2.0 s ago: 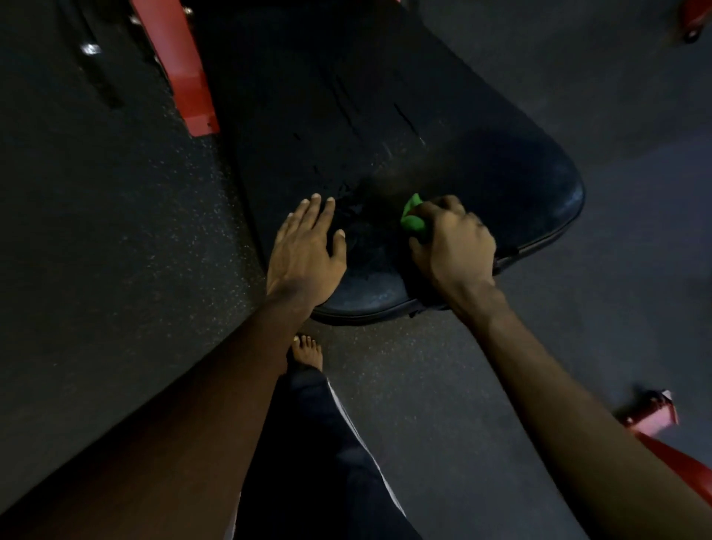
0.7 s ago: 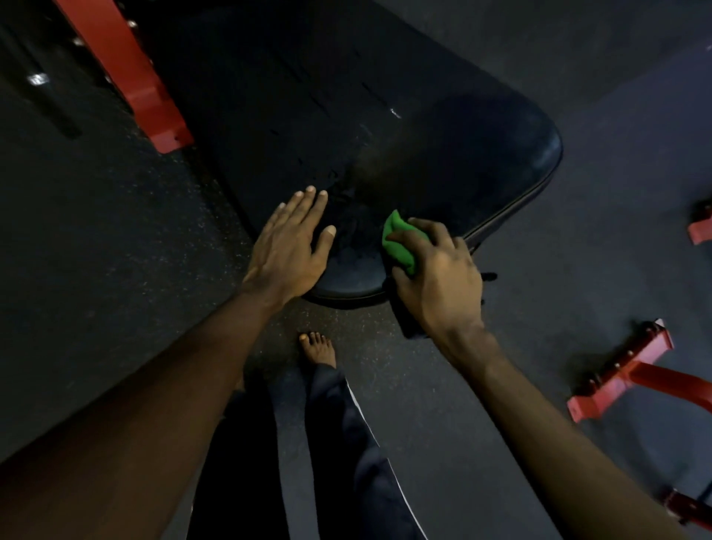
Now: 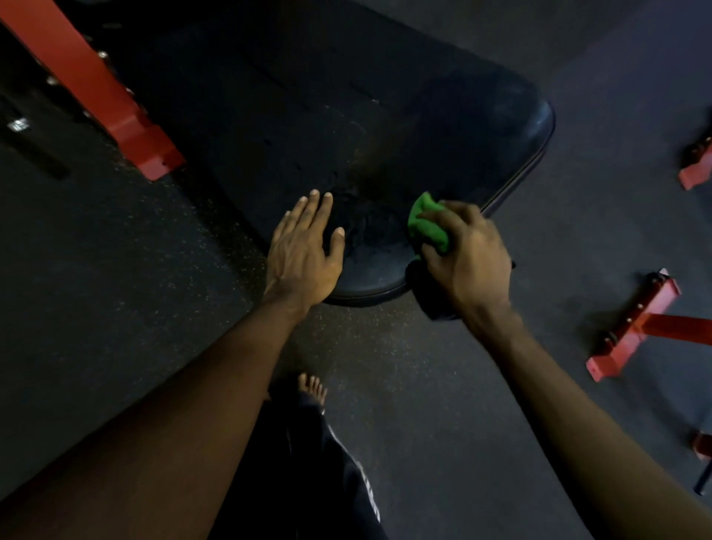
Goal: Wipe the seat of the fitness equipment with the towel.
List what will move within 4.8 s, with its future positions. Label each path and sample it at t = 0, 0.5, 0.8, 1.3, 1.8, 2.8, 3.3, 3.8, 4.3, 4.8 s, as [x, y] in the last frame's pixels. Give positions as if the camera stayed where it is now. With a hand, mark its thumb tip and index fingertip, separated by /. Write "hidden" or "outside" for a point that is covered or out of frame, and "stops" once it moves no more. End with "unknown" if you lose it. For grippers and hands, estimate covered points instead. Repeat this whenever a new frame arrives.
green and black towel: [431, 232] [431, 244] [453, 216] [457, 219] [437, 230] [418, 248] [385, 281] [421, 276] [459, 258] [509, 207]
left hand: [336, 227]/[321, 194] [335, 229]/[322, 195] [352, 244]/[360, 210] [352, 250]/[364, 216] [350, 252]/[364, 216] [341, 257]/[363, 221] [342, 253]/[362, 222] [344, 256]/[363, 223] [343, 254]/[361, 223] [387, 270]/[406, 230]
right hand: [429, 237]/[433, 206] [421, 253]/[427, 222] [442, 223]/[453, 198] [444, 219]/[462, 203] [421, 229]/[439, 219] [406, 238]/[424, 232] [371, 275]/[390, 261] [408, 268]/[421, 257] [454, 250]/[464, 244] [510, 200]/[515, 198]

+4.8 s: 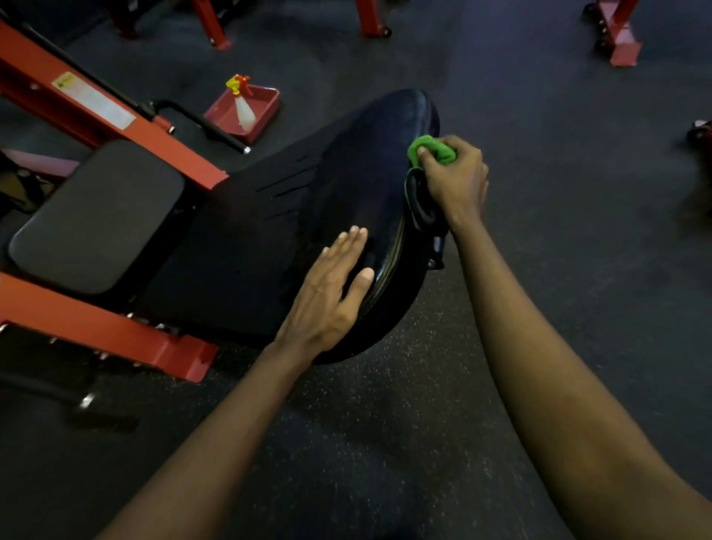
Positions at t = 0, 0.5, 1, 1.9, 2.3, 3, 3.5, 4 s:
green and black towel: [429, 155] [424, 192] [424, 175] [361, 297] [372, 236] [355, 245] [334, 237] [321, 254]
left hand: [365, 272]/[359, 234] [368, 275]/[365, 234] [366, 272]/[363, 233] [335, 275]/[347, 237] [324, 281]/[331, 245] [305, 289]/[314, 251] [290, 288]/[300, 252] [286, 288]/[294, 252]
right hand: [421, 148]/[429, 147] [413, 183]/[421, 181] [411, 175]/[422, 178] [342, 291]/[357, 275] [368, 236]/[377, 223] [353, 248]/[364, 235] [332, 237]/[343, 227] [317, 250]/[330, 237]

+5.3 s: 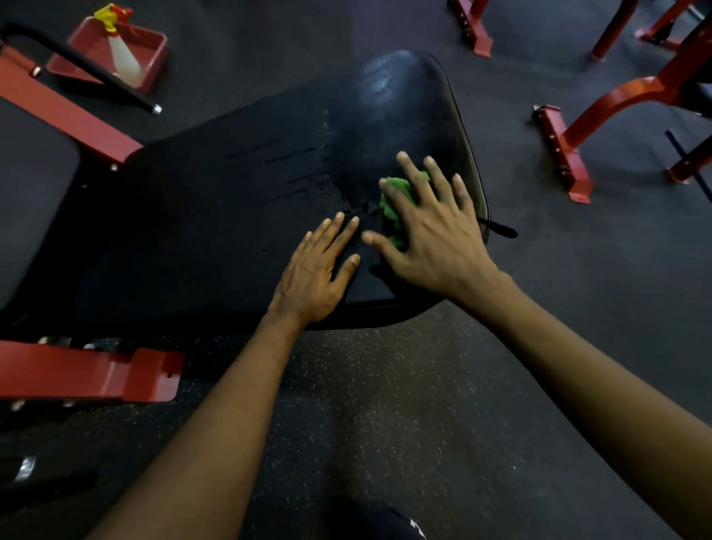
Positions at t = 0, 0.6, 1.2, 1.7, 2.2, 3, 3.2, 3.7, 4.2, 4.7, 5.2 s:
green and black towel: [395, 212] [398, 223] [397, 231] [409, 245] [403, 211] [394, 221] [400, 228] [389, 225] [381, 193] [356, 200] [368, 198]
left hand: [354, 257]/[352, 220] [354, 255]/[351, 219] [353, 255]/[350, 219] [352, 255]/[351, 220] [351, 256]/[350, 220] [352, 255]/[349, 219] [350, 255]/[346, 218] [343, 251]/[343, 217] [342, 252]/[332, 217] stops
right hand: [371, 234]/[392, 185] [398, 253]/[393, 228] [396, 244]/[391, 221] [413, 257]/[406, 233] [404, 223]/[402, 197] [387, 240]/[394, 223] [397, 244]/[396, 225] [382, 244]/[383, 225] [375, 214]/[375, 198] [355, 213]/[356, 200] [363, 214]/[366, 199]

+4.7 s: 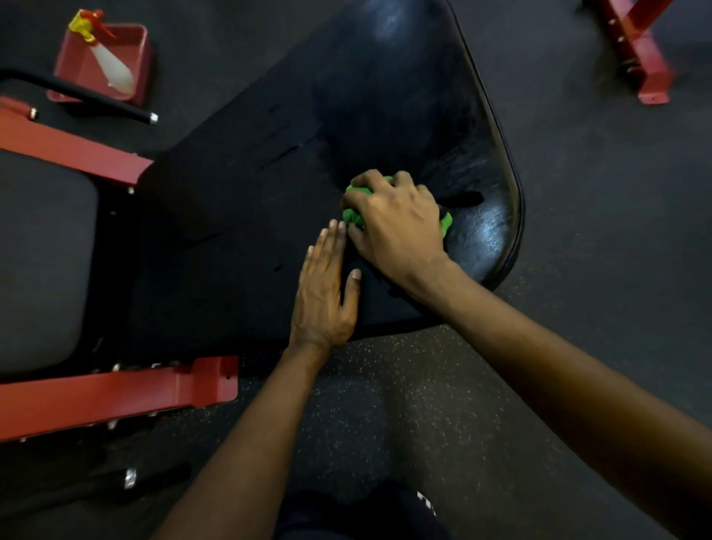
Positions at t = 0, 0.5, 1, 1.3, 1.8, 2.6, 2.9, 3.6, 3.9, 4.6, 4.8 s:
green and black towel: [358, 207] [370, 203] [383, 240] [373, 238] [381, 261] [428, 214] [352, 278] [343, 256] [346, 274] [353, 292] [386, 275]
left hand: [353, 268]/[336, 229] [350, 269]/[339, 228] [340, 269]/[335, 227] [331, 274]/[325, 232] [329, 273]/[323, 232] [327, 272]/[323, 232] [326, 274]/[322, 233] [325, 273]/[320, 234] [324, 272]/[321, 233] [322, 275]/[321, 234] [335, 291]/[341, 252]
right hand: [359, 223]/[359, 206] [368, 222]/[370, 203] [373, 254]/[377, 233] [371, 261]/[372, 238] [376, 279]/[376, 254] [415, 238]/[420, 209] [340, 304]/[340, 277] [335, 268]/[337, 248] [338, 294]/[336, 268] [353, 304]/[352, 279] [374, 288]/[378, 254]

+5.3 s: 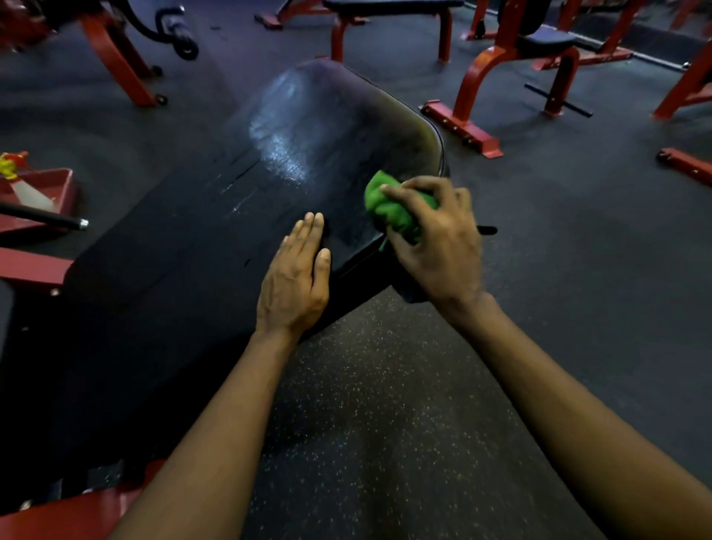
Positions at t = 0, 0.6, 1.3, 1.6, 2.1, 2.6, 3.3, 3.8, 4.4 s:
green and black towel: [393, 208] [399, 216] [408, 223] [359, 264] [363, 263] [370, 255] [352, 267] [320, 278] [320, 269]
left hand: [323, 252]/[315, 217] [317, 253]/[311, 219] [314, 254]/[310, 219] [312, 254]/[310, 220] [313, 254]/[312, 219] [289, 275]/[280, 239] [278, 276]/[277, 241] [275, 279]/[267, 243] [274, 277]/[269, 244]
right hand: [393, 224]/[392, 188] [396, 230]/[400, 196] [388, 238]/[402, 210] [355, 283]/[355, 252] [355, 282]/[358, 252] [357, 269]/[363, 241] [345, 286]/[344, 256] [319, 298]/[313, 269] [319, 289]/[313, 260]

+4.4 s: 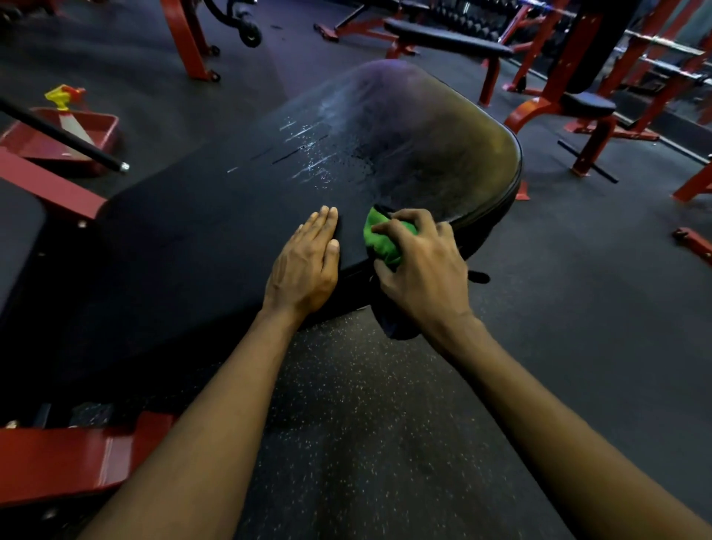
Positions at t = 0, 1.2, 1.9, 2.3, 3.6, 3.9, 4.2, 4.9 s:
green and black towel: [385, 241] [343, 253] [359, 245] [331, 244] [328, 247] [374, 220] [298, 262] [278, 266]
left hand: [331, 242]/[329, 211] [294, 251]/[288, 221] [297, 252]/[290, 223] [296, 253]/[289, 223] [291, 253]/[288, 224] [292, 253]/[287, 224] [279, 263]/[274, 233] [271, 269]/[266, 238]
right hand: [379, 260]/[379, 231] [339, 271]/[341, 243] [365, 250]/[367, 225] [327, 252]/[333, 233] [332, 256]/[337, 237] [368, 231]/[370, 208] [297, 270]/[304, 255] [277, 261]/[285, 244]

